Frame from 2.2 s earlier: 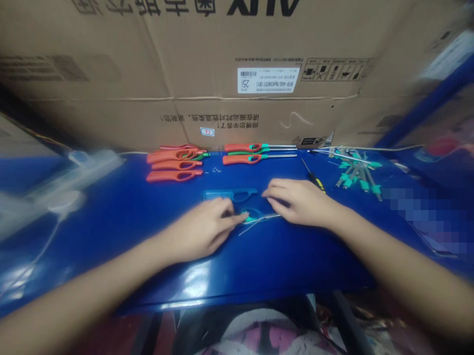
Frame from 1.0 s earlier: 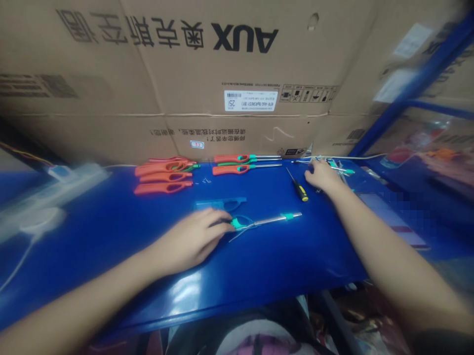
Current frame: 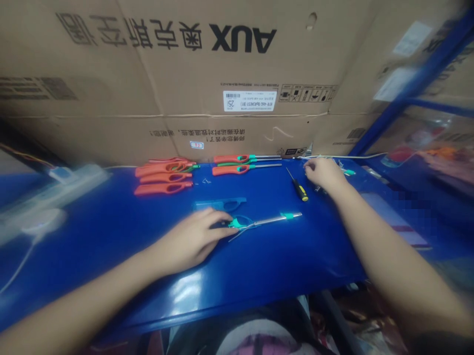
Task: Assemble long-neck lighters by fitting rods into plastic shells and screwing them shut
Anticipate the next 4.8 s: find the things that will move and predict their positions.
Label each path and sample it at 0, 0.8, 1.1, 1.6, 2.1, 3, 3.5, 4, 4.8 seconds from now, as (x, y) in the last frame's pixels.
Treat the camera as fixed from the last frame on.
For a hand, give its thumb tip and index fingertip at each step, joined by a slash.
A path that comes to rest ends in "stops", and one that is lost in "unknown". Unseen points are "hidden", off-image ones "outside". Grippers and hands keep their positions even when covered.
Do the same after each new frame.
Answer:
small clear gas cartridge: hidden (282, 175) (236, 214) (228, 222) (219, 221) (225, 229) stops
left hand: (220, 235)/(240, 233) (226, 234)/(240, 221) (230, 224)/(238, 216) (227, 223)/(230, 221) (225, 218)/(230, 212) (227, 228)/(234, 227) (229, 231)/(235, 230) stops
right hand: (306, 169)/(303, 169) (281, 181)/(278, 178) (238, 220)/(237, 218) (239, 244)/(237, 239) (239, 228)/(242, 229) (236, 227)/(238, 228) stops

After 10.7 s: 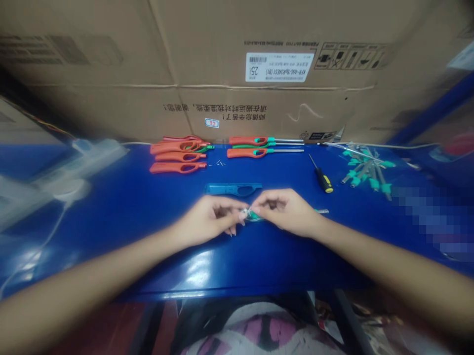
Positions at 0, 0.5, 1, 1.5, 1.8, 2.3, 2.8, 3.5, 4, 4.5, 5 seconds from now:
small clear gas cartridge: (243, 214) (244, 214) (244, 213) (244, 213) (245, 212) (245, 213) (236, 216) (233, 216) (233, 215) hidden hidden
left hand: (246, 217)/(251, 209) (248, 217)/(251, 211) (248, 216)/(251, 209) (248, 217)/(251, 212) (249, 216)/(251, 211) (248, 217)/(250, 210) (237, 220)/(240, 217) (229, 222)/(231, 217) (230, 222)/(233, 212) (240, 231)/(255, 220) (240, 229)/(254, 220)
right hand: (251, 211)/(252, 213) (251, 212)/(254, 215) (252, 211)/(254, 214) (251, 211)/(255, 214) (251, 209)/(253, 213) (250, 209)/(252, 210) (255, 206)/(251, 207) (260, 215)/(257, 214) stops

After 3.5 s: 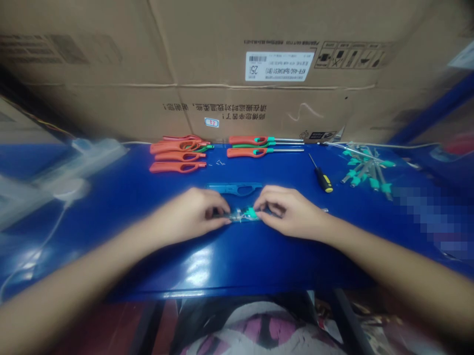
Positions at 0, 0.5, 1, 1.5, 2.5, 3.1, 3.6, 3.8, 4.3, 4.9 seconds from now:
left hand: (229, 222)/(231, 217) (230, 222)/(233, 212) (240, 231)/(255, 220) (240, 228)/(254, 220) (240, 227)/(254, 220) (236, 223)/(253, 218) stops
right hand: (260, 214)/(257, 214) (261, 215)/(259, 218) (263, 215)/(257, 218) (262, 215)/(255, 216) (263, 214)/(262, 218) (267, 213)/(263, 214) (264, 216)/(265, 216) stops

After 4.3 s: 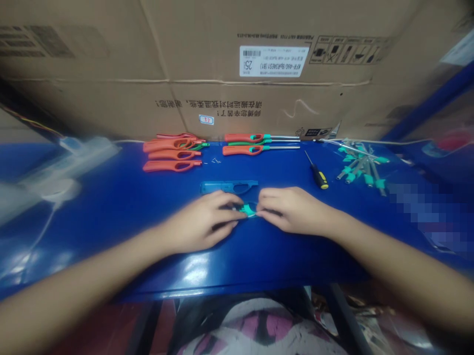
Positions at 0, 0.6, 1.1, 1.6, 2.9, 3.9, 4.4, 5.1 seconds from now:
blue lighter shell cover: (230, 186) (230, 186) (230, 186) (230, 186) (230, 186) (230, 186) (231, 187) (248, 185)
left hand: (234, 224)/(251, 218) (234, 221)/(251, 217) (233, 220)/(251, 218) (233, 220)/(251, 218) (233, 219)/(251, 217) (231, 221)/(254, 220) (231, 221)/(243, 210) (230, 216)/(241, 210)
right hand: (261, 213)/(262, 216) (262, 215)/(262, 218) (262, 216)/(261, 218) (263, 215)/(262, 218) (258, 214)/(259, 219) (258, 215)/(257, 219) (268, 193)/(254, 188) (269, 190)/(266, 188)

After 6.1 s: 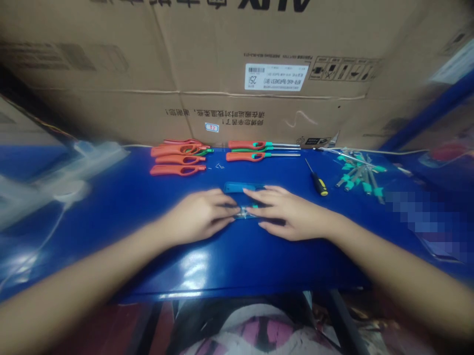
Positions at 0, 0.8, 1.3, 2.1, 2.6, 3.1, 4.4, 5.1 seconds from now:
blue lighter shell cover: (248, 187) (248, 194) (245, 208) (244, 209) (244, 206) (245, 198) (242, 206) (242, 201)
blue lighter shell half with metal rod and green trigger: (250, 213) (250, 213) (250, 213) (253, 213) (251, 209) (252, 202) (249, 208) (250, 204)
left hand: (233, 220)/(243, 215) (231, 206)/(242, 189) (232, 218)/(242, 205) (232, 219)/(239, 208) (233, 214)/(238, 204) (231, 209)/(235, 203) (237, 218)/(240, 209) (233, 214)/(234, 205)
right hand: (262, 223)/(243, 212) (266, 188)/(266, 186) (261, 216)/(255, 202) (259, 220)/(256, 204) (262, 210)/(263, 206) (266, 204)/(267, 199) (261, 209)/(263, 204) (265, 203)/(263, 196)

